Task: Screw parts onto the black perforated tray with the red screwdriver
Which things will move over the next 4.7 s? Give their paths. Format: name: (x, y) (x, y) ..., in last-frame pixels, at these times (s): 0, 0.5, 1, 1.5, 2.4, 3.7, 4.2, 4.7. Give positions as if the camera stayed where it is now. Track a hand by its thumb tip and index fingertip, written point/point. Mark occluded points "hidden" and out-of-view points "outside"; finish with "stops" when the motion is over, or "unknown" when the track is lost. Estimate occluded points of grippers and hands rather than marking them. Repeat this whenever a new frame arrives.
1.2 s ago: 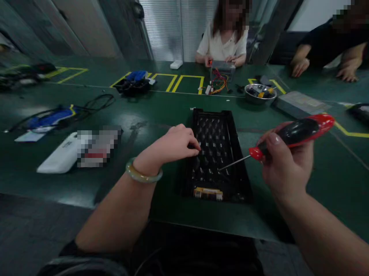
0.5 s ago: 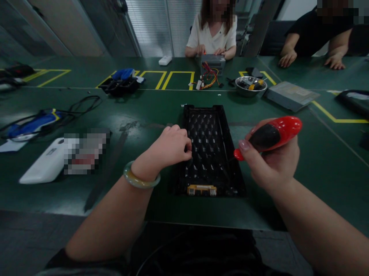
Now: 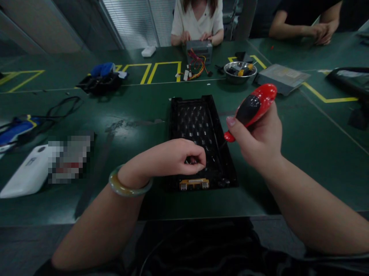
red and black screwdriver: (248, 112) (247, 112) (245, 113) (245, 114) (245, 116) (241, 125) (280, 146) (242, 152)
left hand: (199, 167)/(202, 169) (205, 173)/(211, 175) (206, 171)/(214, 173) (210, 173)/(209, 173) (207, 175)/(204, 176) (204, 179)/(209, 178) stops
right hand: (227, 121)/(240, 108) (226, 123)/(238, 113) (224, 125)/(238, 114) (224, 126)/(236, 116) (224, 126)/(235, 116) (226, 130)/(234, 127) (264, 145)/(267, 131) (225, 162)/(230, 144)

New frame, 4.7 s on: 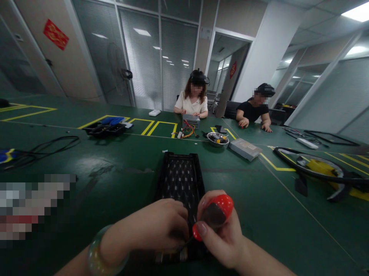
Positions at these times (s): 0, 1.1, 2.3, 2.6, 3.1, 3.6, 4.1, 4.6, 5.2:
red and black screwdriver: (211, 217) (219, 206) (210, 205) (210, 207) (207, 206) (221, 193) (233, 179) (224, 184) (205, 207)
left hand: (185, 245)/(185, 243) (182, 246)/(186, 243) (183, 244)/(187, 244) (183, 245)/(186, 244) (183, 244)/(187, 243) (184, 245)/(190, 244) (181, 206)/(184, 204) (183, 206)/(184, 204) (187, 196)/(185, 194)
right hand: (200, 225)/(203, 209) (209, 206)/(211, 198) (194, 225)/(204, 197) (205, 219)/(202, 196) (192, 227)/(200, 215) (205, 200)/(212, 195) (218, 178)/(226, 179) (212, 185)/(216, 185) (193, 199)/(188, 192)

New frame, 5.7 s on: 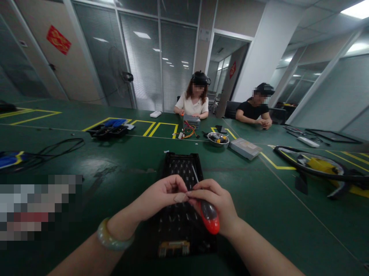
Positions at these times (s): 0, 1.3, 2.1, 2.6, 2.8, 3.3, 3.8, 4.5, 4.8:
red and black screwdriver: (206, 208) (211, 211) (212, 215) (219, 207) (231, 192) (228, 192) (237, 193) (234, 205) (230, 208)
small black screw: (187, 194) (190, 197) (192, 200) (191, 200) hidden hidden hidden hidden hidden
left hand: (188, 197)/(185, 192) (190, 202)/(192, 197) (192, 206)/(193, 201) (191, 206)/(193, 200) (195, 235)/(197, 229) (192, 236)/(196, 240) (191, 237)/(195, 241) (194, 243)/(196, 240) (191, 246)/(196, 239)
right hand: (192, 200)/(187, 195) (196, 200)/(193, 197) (198, 205)/(194, 203) (199, 204)/(203, 196) (219, 189)/(220, 183) (213, 190)/(215, 187) (227, 186)/(225, 187) (221, 207)/(220, 201) (221, 218)/(215, 200)

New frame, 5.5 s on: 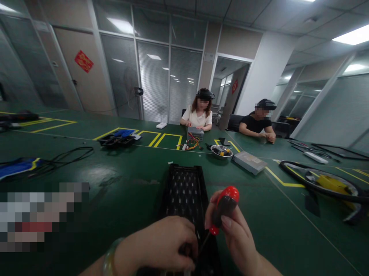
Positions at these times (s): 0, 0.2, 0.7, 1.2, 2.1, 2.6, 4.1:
red and black screwdriver: (221, 210) (216, 211) (215, 214) (215, 206) (214, 202) (215, 203) (202, 202)
left hand: (192, 274)/(196, 261) (191, 273)/(195, 261) (192, 271)/(195, 259) (191, 271)/(195, 263) (191, 271)/(196, 264) (192, 275)/(194, 262) (195, 218)/(199, 201)
right hand: (224, 215)/(213, 202) (210, 222)/(208, 204) (210, 234)/(208, 210) (212, 214)/(208, 201) (208, 209)/(211, 198) (207, 213)/(210, 197) (203, 215)/(195, 193)

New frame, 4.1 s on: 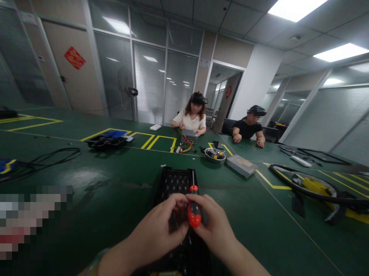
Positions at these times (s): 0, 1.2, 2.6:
red and black screwdriver: (194, 205) (184, 215) (180, 219)
left hand: (186, 222)/(191, 204) (177, 231)/(187, 228) (160, 193)/(158, 184)
right hand: (194, 219)/(187, 197) (192, 219)/(177, 212) (199, 209)/(194, 199)

